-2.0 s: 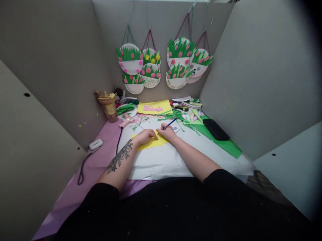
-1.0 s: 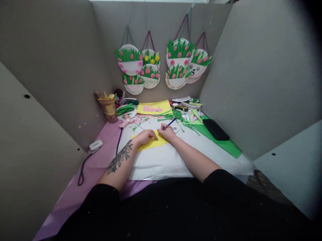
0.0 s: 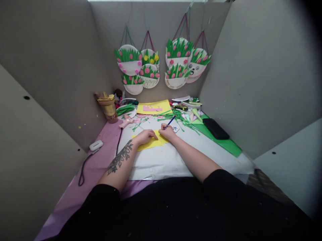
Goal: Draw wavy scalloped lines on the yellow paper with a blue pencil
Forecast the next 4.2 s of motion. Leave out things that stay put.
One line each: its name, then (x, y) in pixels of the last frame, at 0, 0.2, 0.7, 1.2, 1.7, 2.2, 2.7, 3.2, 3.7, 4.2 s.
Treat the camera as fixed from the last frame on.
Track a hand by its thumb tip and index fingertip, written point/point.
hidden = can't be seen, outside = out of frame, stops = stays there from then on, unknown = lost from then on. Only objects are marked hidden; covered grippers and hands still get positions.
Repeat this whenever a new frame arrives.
blue pencil: (169, 124) (172, 122) (175, 132) (169, 139) (166, 139) (166, 139) (169, 140) stops
white eraser with blue print: (176, 129) (176, 129) (175, 128) (164, 134) (162, 134) (161, 134) (165, 135) stops
left hand: (148, 137)/(158, 139) (149, 137)/(158, 139) (149, 134)/(153, 134) (149, 137)/(158, 139) stops
right hand: (161, 131)/(163, 131) (161, 128)/(165, 129) (173, 131)/(174, 126) (165, 137)/(163, 131) (163, 137)/(160, 131) (162, 137)/(160, 131) (166, 138)/(164, 132) stops

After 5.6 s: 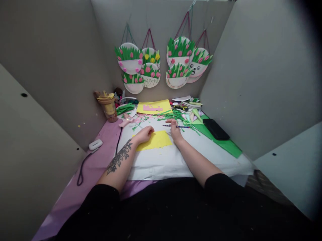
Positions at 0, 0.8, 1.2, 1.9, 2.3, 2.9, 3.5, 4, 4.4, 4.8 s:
blue pencil: (176, 127) (176, 129) (176, 133) (174, 132) (173, 133) (167, 136) (167, 137) (167, 137) (166, 137) (176, 130)
white eraser with blue print: hidden hidden (175, 128) (173, 129) (171, 128) (164, 133) (163, 134) (163, 134) (162, 135) (175, 126)
right hand: (174, 119)/(165, 123) (168, 122)/(164, 127) (173, 127)/(173, 127) (172, 129)/(173, 125) (171, 130)/(171, 125) (166, 136)/(163, 131) (166, 137)/(163, 132) (166, 137)/(163, 132) (165, 137)/(162, 133) (171, 125)/(173, 124)

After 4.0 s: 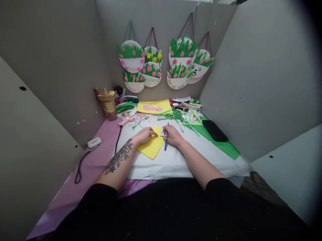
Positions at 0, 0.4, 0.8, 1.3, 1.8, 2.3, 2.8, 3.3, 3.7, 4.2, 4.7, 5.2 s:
blue pencil: (167, 137) (166, 137) (176, 130) (175, 129) (173, 128) stops
white eraser with blue print: (163, 134) (162, 134) (175, 126) (176, 128) stops
left hand: (149, 136)/(157, 136) (149, 136)/(157, 136) (150, 136)/(157, 136) (149, 135)/(157, 135) (149, 136)/(158, 137) (149, 136)/(158, 136) (149, 136)/(158, 137) (149, 136)/(158, 137) (149, 136)/(158, 137) (149, 136)/(158, 137) (149, 136)/(158, 137) (149, 134)/(148, 130)
right hand: (165, 137)/(163, 132) (164, 137)/(162, 132) (171, 125)/(173, 124) (166, 125)/(164, 129) (161, 131)/(166, 133) (161, 132)/(165, 133) (162, 131)/(166, 133) (162, 131)/(166, 133) (162, 131)/(166, 133) (161, 132)/(165, 133) (161, 131)/(166, 133) (172, 122)/(163, 128)

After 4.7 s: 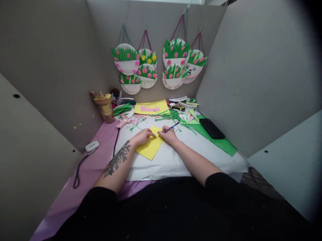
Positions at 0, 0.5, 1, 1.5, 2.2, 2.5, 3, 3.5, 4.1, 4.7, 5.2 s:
blue pencil: (170, 129) (169, 129) (166, 134) (167, 136) (169, 128) stops
left hand: (147, 137)/(156, 137) (147, 136)/(146, 131) (148, 139)/(144, 134) (143, 135)/(144, 135) (141, 132)/(144, 132) (146, 135)/(151, 136) (149, 138)/(152, 136) stops
right hand: (159, 132)/(163, 134) (169, 123)/(160, 128) (161, 130)/(160, 126) (163, 132)/(161, 129) (157, 133)/(160, 132) (156, 129)/(161, 131) (157, 130)/(161, 132) (157, 130)/(161, 132) (156, 131)/(161, 132) (157, 133)/(161, 133) (158, 133)/(163, 133)

